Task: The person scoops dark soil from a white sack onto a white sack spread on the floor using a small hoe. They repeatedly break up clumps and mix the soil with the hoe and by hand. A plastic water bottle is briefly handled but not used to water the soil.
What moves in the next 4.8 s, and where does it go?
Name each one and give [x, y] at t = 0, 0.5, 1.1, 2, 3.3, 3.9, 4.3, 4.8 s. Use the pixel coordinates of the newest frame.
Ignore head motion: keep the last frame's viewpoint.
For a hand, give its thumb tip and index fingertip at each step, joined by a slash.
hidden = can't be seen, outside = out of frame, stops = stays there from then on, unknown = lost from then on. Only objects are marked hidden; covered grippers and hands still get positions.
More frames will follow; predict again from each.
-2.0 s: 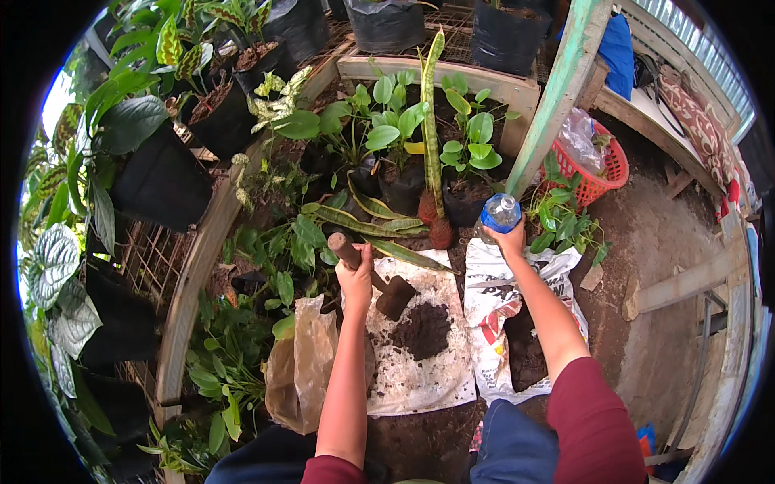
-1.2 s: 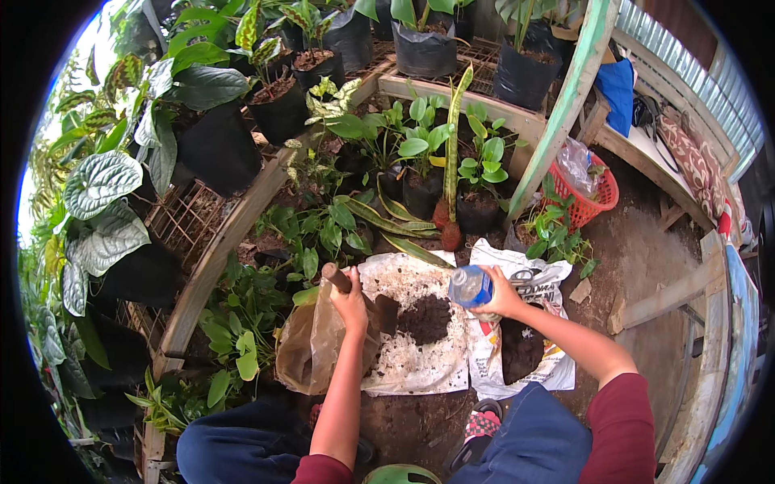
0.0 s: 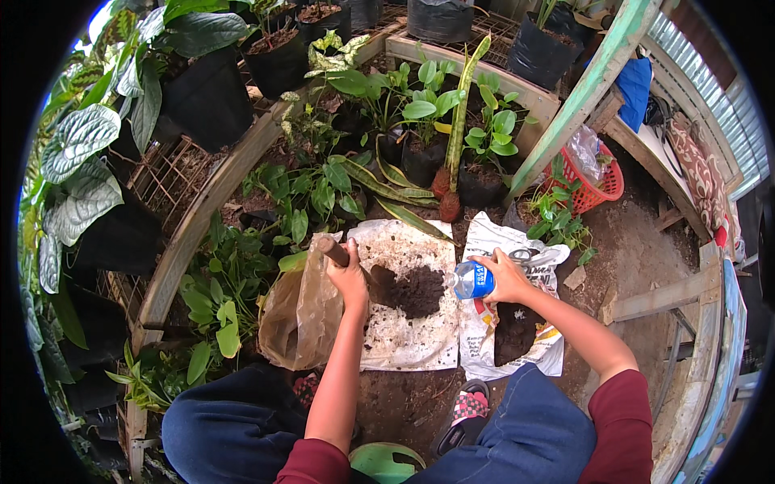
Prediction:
small wooden-handled hoe: [363, 273] [362, 273] [361, 273] [364, 271] [365, 263] [366, 260] [383, 240] [398, 266]
plastic water bottle with blue label: [475, 280] [469, 284] [478, 272] [478, 286] [520, 201] [501, 205] stops
left hand: [351, 239]/[351, 251] [351, 239]/[352, 250] [349, 239]/[352, 250] [353, 236]/[355, 249] [355, 228]/[355, 241] [360, 227]/[358, 238] [391, 243]/[388, 234] [405, 302]/[379, 284]
right hand: [486, 301]/[473, 258] [484, 305]/[467, 263] [482, 298]/[484, 250] [489, 306]/[475, 263] [507, 207]/[540, 191] [491, 218]/[527, 204] [357, 241]/[372, 242] [422, 223]/[426, 236]

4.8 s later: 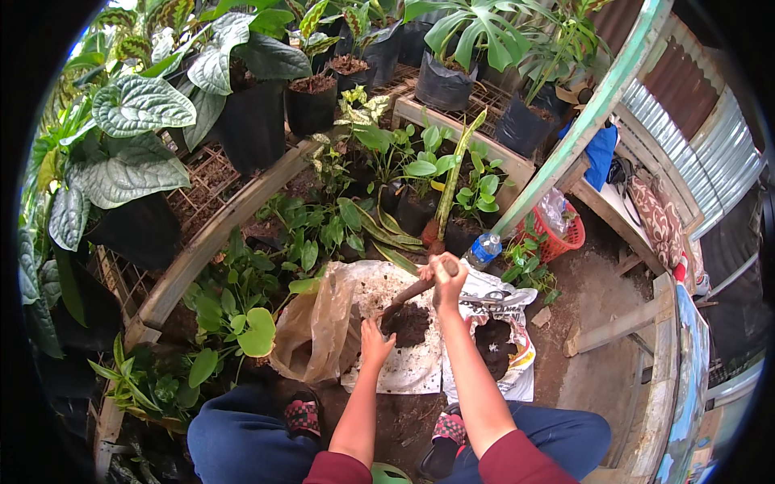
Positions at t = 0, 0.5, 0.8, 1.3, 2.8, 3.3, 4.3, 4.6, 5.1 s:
small wooden-handled hoe: [412, 292] [426, 286] [424, 285] [431, 307] [421, 289] [410, 288] [427, 289] [428, 288] [434, 289]
left hand: [398, 333]/[376, 316] [393, 372]/[373, 346] [393, 372]/[372, 346] [400, 372]/[378, 343] [397, 378]/[374, 344] [396, 380]/[373, 346] [400, 378]/[377, 344] [399, 377]/[377, 345] [394, 379]/[371, 348]
right hand: [433, 259]/[435, 269] [451, 261]/[451, 273] [445, 261]/[444, 270] [445, 281]/[444, 291] [434, 262]/[437, 270] [410, 269]/[415, 278] [434, 263]/[437, 271] [439, 255]/[441, 263] [453, 260]/[453, 269]

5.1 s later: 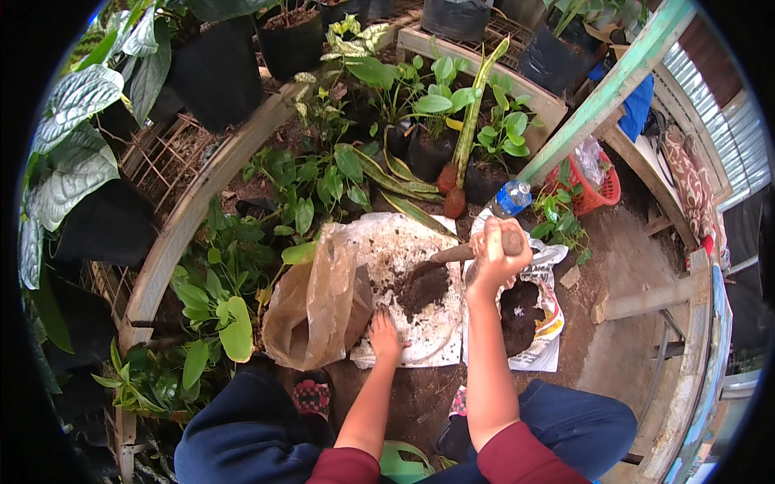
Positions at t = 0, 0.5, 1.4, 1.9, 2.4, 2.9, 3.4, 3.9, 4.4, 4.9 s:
small wooden-handled hoe: [458, 254] [455, 261] [453, 244] [413, 262] [438, 260] [444, 259] [467, 256] [461, 253] [464, 258] [472, 257]
right hand: [482, 217]/[483, 229] [473, 219]/[473, 232] [482, 203]/[480, 216] [411, 253]/[414, 260] [454, 243]/[458, 249] [440, 252]/[440, 255] [500, 234]/[501, 249] [484, 220]/[484, 236] [485, 224]/[484, 236] [503, 224]/[501, 233]

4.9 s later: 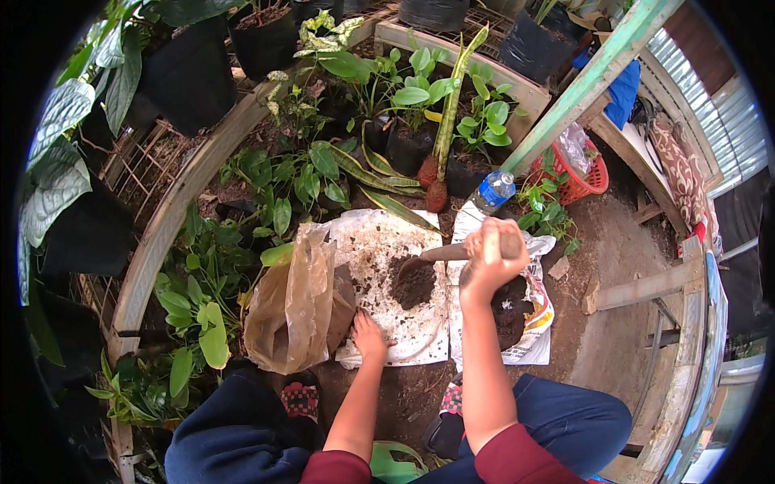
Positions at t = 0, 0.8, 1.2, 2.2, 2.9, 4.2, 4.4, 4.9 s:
small wooden-handled hoe: [449, 253] [449, 272] [439, 263] [443, 238] [462, 283] [459, 312] [457, 296] [424, 250]
left hand: [396, 344]/[362, 313] [399, 342]/[367, 310] [396, 344]/[363, 312] [397, 343]/[365, 312] [400, 334]/[388, 306] unknown
right hand: [480, 216]/[479, 226] [473, 234]/[476, 243] [474, 226]/[475, 238] [485, 206]/[483, 207] [474, 295]/[471, 282] [472, 328]/[473, 312] [461, 306]/[466, 294] [413, 254]/[420, 237]

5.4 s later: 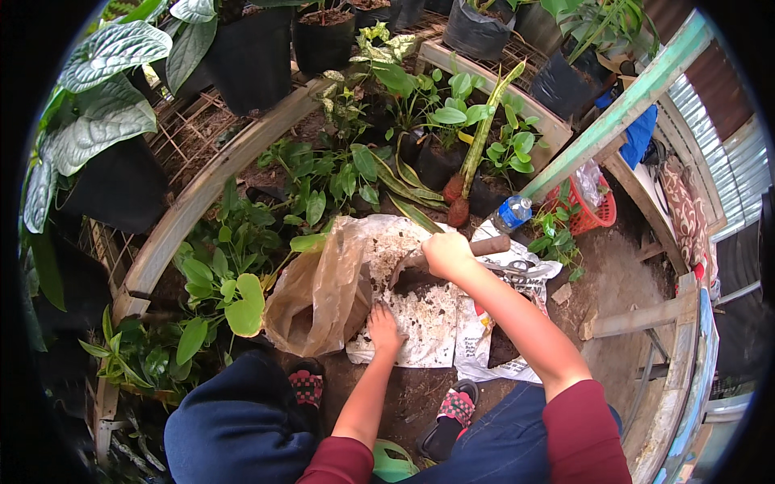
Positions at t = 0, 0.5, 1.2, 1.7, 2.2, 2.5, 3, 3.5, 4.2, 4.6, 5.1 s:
small wooden-handled hoe: [442, 253] [443, 269] [464, 265] [466, 257] [470, 271] [469, 264] [465, 255] [450, 258] [468, 278] [455, 265] [475, 261]
right hand: [432, 262]/[435, 258] [428, 269]/[429, 267] [457, 261]/[457, 259] [469, 261]/[471, 256] [463, 270]/[463, 264] [460, 264]/[460, 258] [455, 258]/[455, 255] [446, 268]/[439, 264] [465, 281]/[466, 277] [448, 264]/[447, 259] [469, 267]/[469, 265]

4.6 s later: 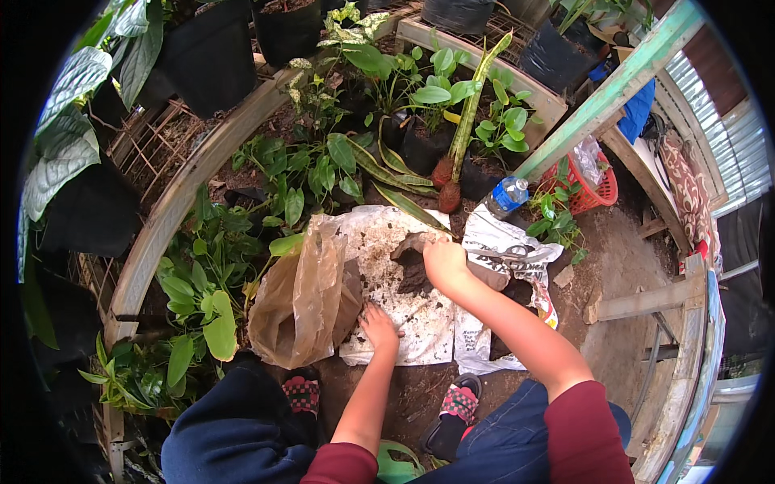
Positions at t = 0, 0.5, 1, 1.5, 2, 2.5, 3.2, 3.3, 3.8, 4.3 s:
small wooden-handled hoe: [444, 258] [466, 252] [448, 290] [455, 283] [466, 263] [454, 280] [451, 261] [449, 256] [467, 276] [453, 267]
right hand: [436, 257]/[435, 251] [459, 259]/[459, 257] [439, 284]/[441, 279] [444, 278]/[445, 277] [453, 272]/[456, 266] [445, 277]/[444, 275] [440, 264]/[438, 260] [439, 260]/[438, 255] [469, 280]/[465, 272] [447, 269]/[448, 263]

